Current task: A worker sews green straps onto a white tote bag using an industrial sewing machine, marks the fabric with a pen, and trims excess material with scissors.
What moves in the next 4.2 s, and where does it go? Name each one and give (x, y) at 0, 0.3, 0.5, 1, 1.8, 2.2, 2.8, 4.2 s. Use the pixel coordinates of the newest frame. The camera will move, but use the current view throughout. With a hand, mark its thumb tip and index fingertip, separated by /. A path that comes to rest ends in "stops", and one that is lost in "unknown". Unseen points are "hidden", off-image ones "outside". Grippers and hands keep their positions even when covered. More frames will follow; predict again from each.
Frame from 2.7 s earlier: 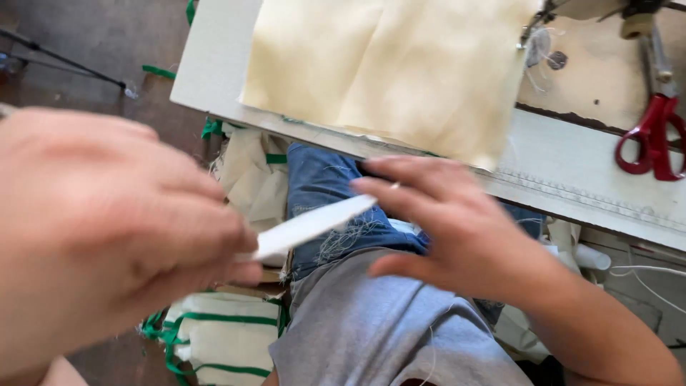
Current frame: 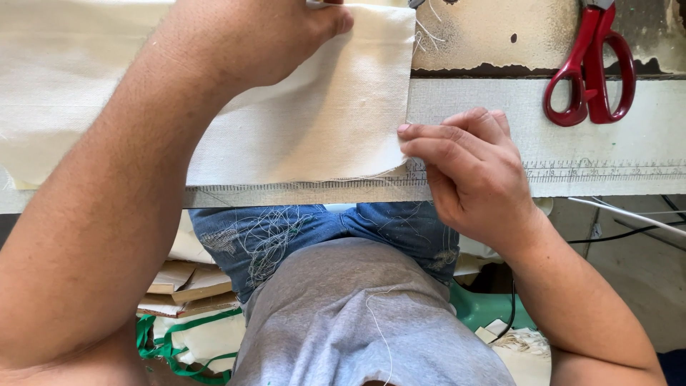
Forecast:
white hemmed fabric panel: (214, 102) (211, 99) (208, 97) (191, 98) (177, 80) (175, 65) (167, 63) (175, 58)
cream tote bag panel with green straps: (175, 3) (175, 3) (175, 3) (175, 3) (175, 3) outside outside outside
right hand: (427, 147)/(404, 153) (397, 146)/(393, 143) (392, 149)/(392, 149) (392, 150)/(391, 119) (393, 136)/(391, 78) (391, 130)/(391, 69) outside (401, 154)/(394, 144)

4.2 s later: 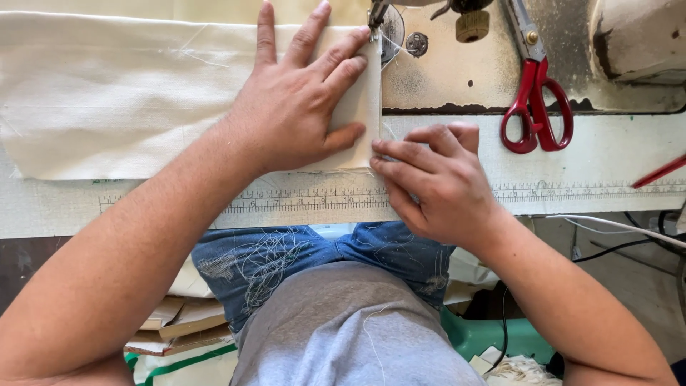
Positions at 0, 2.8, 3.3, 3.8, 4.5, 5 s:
white hemmed fabric panel: (188, 99) hidden outside outside (120, 211) (121, 197)
cream tote bag panel with green straps: (188, 11) hidden outside outside (4, 148) (12, 150)
red-handled scissors: (535, 70) (535, 70) (535, 70) (535, 70) (504, 145) (275, 192)

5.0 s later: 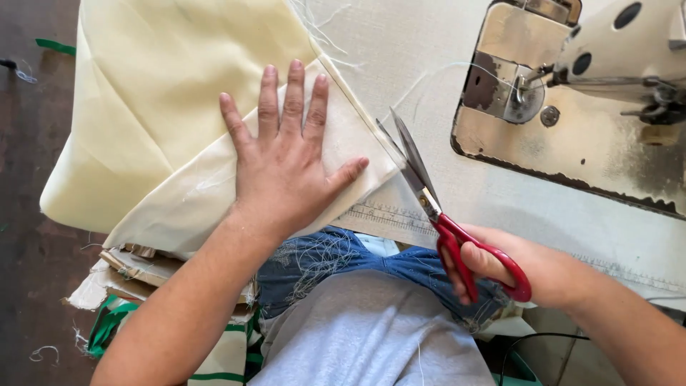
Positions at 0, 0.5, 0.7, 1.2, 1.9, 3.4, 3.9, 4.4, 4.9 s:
white hemmed fabric panel: (263, 177) (254, 179) (260, 179) (255, 179) outside (382, 171) (363, 89) (399, 116) (369, 136)
cream tote bag panel with green straps: (198, 113) (195, 112) (195, 114) (188, 115) (254, 67) (333, 217) (336, 159) (368, 177) (352, 194)
red-handled scissors: (442, 220) (369, 132) (423, 154) (418, 125) (652, 148) (666, 148) stops
left hand: (368, 159)/(321, 74) (351, 175)/(316, 118) (345, 176)/(313, 122) (334, 172)/(304, 115) outside (360, 104)/(374, 66) (340, 77)/outside (451, 200)/(444, 198) (325, 93)/(295, 12)
right hand: (457, 251)/(454, 275) (380, 166)/(399, 190) (428, 185)/(454, 220) (425, 174)/(433, 185) (613, 183)/(645, 180) (477, 232)/(484, 224) (502, 237)/(524, 194) (475, 234)/(500, 212) (485, 215)/(456, 206)

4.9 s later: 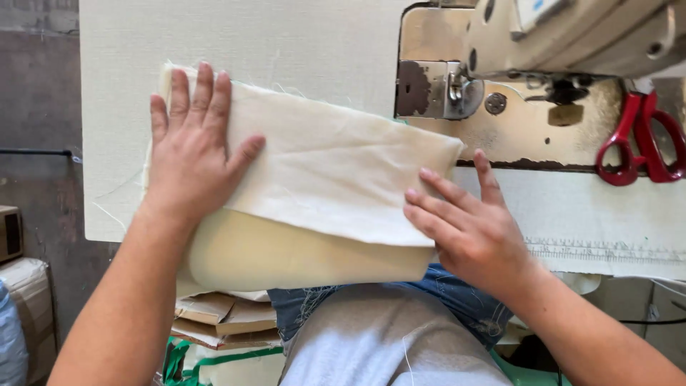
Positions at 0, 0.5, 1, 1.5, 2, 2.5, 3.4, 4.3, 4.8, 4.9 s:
white hemmed fabric panel: (305, 163) (306, 167) (308, 161) (301, 163) (297, 158) (294, 156) (286, 155) (296, 139) stops
cream tote bag panel with green straps: (300, 220) (295, 216) (297, 213) (291, 216) (287, 213) (284, 214) (280, 215) (293, 199) stops
left hand: (260, 133)/(222, 68) (268, 147)/(241, 78) (269, 153)/(245, 82) (298, 151)/(275, 83) (423, 139)/(419, 136) (427, 129)/(423, 137) (365, 161)/(369, 116) (429, 150)/(432, 114) (435, 177)/(438, 130) (437, 175)/(440, 128)
right hand: (435, 216)/(406, 212) (435, 200)/(420, 189) (448, 192)/(428, 184) (443, 201)/(427, 182) (440, 209)/(425, 176) (445, 215)/(432, 167) (432, 226)/(426, 162) (448, 174)/(447, 125) (485, 60)/(464, 55) (513, 51)/(466, 60)

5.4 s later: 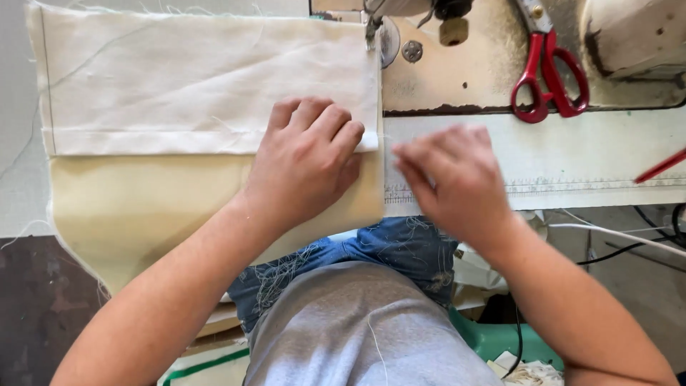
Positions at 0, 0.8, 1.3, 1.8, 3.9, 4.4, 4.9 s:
white hemmed fabric panel: (209, 84) (219, 92) (239, 96) (225, 97) outside outside outside
cream tote bag panel with green straps: (212, 155) (226, 156) (248, 159) (230, 158) (199, 59) (193, 55) (71, 71)
left hand: (356, 150)/(348, 136) (180, 81)/(152, 47) (119, 54)/(113, 59) outside (379, 61)/outside (379, 61)/outside (255, 59)/outside
right hand: (396, 153)/(400, 146) (371, 191)/(362, 159) (376, 193)/(369, 160) (373, 196)/(365, 163) unknown

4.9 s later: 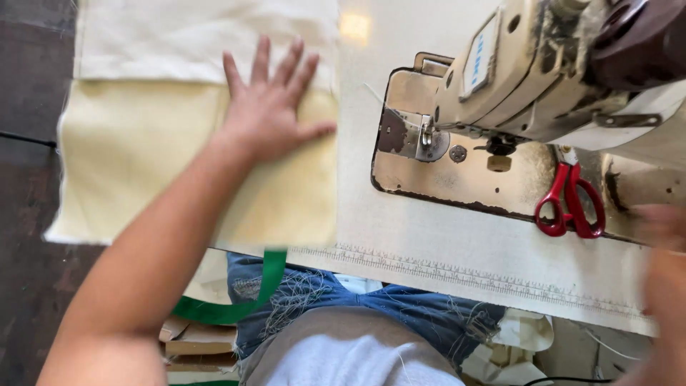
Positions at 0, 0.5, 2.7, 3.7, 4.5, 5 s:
white hemmed fabric panel: (206, 27) (173, 124) hidden hidden hidden hidden
cream tote bag panel with green straps: (202, 107) (181, 188) (201, 333) (356, 218) (333, 204) (335, 205)
red-handled scissors: (568, 172) (542, 227) (546, 287) (529, 193) (564, 183) (564, 183)
left hand: (336, 127)/(315, 52) (323, 191)/(279, 124) (0, 236)/(55, 218) (330, 213)/(316, 147) (427, 226)/(439, 169) (418, 218)/(422, 167)
right hand: (608, 213)/(607, 200) (553, 242)/(540, 261) (594, 377)/(541, 335) (522, 214)/(532, 178) (486, 204)/(508, 165) (420, 208)/(430, 161)

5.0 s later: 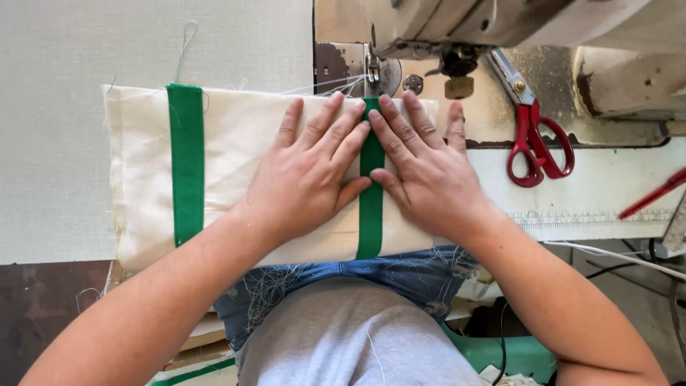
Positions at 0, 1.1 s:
left hand: (374, 183)/(368, 122) (374, 147)/(377, 114)

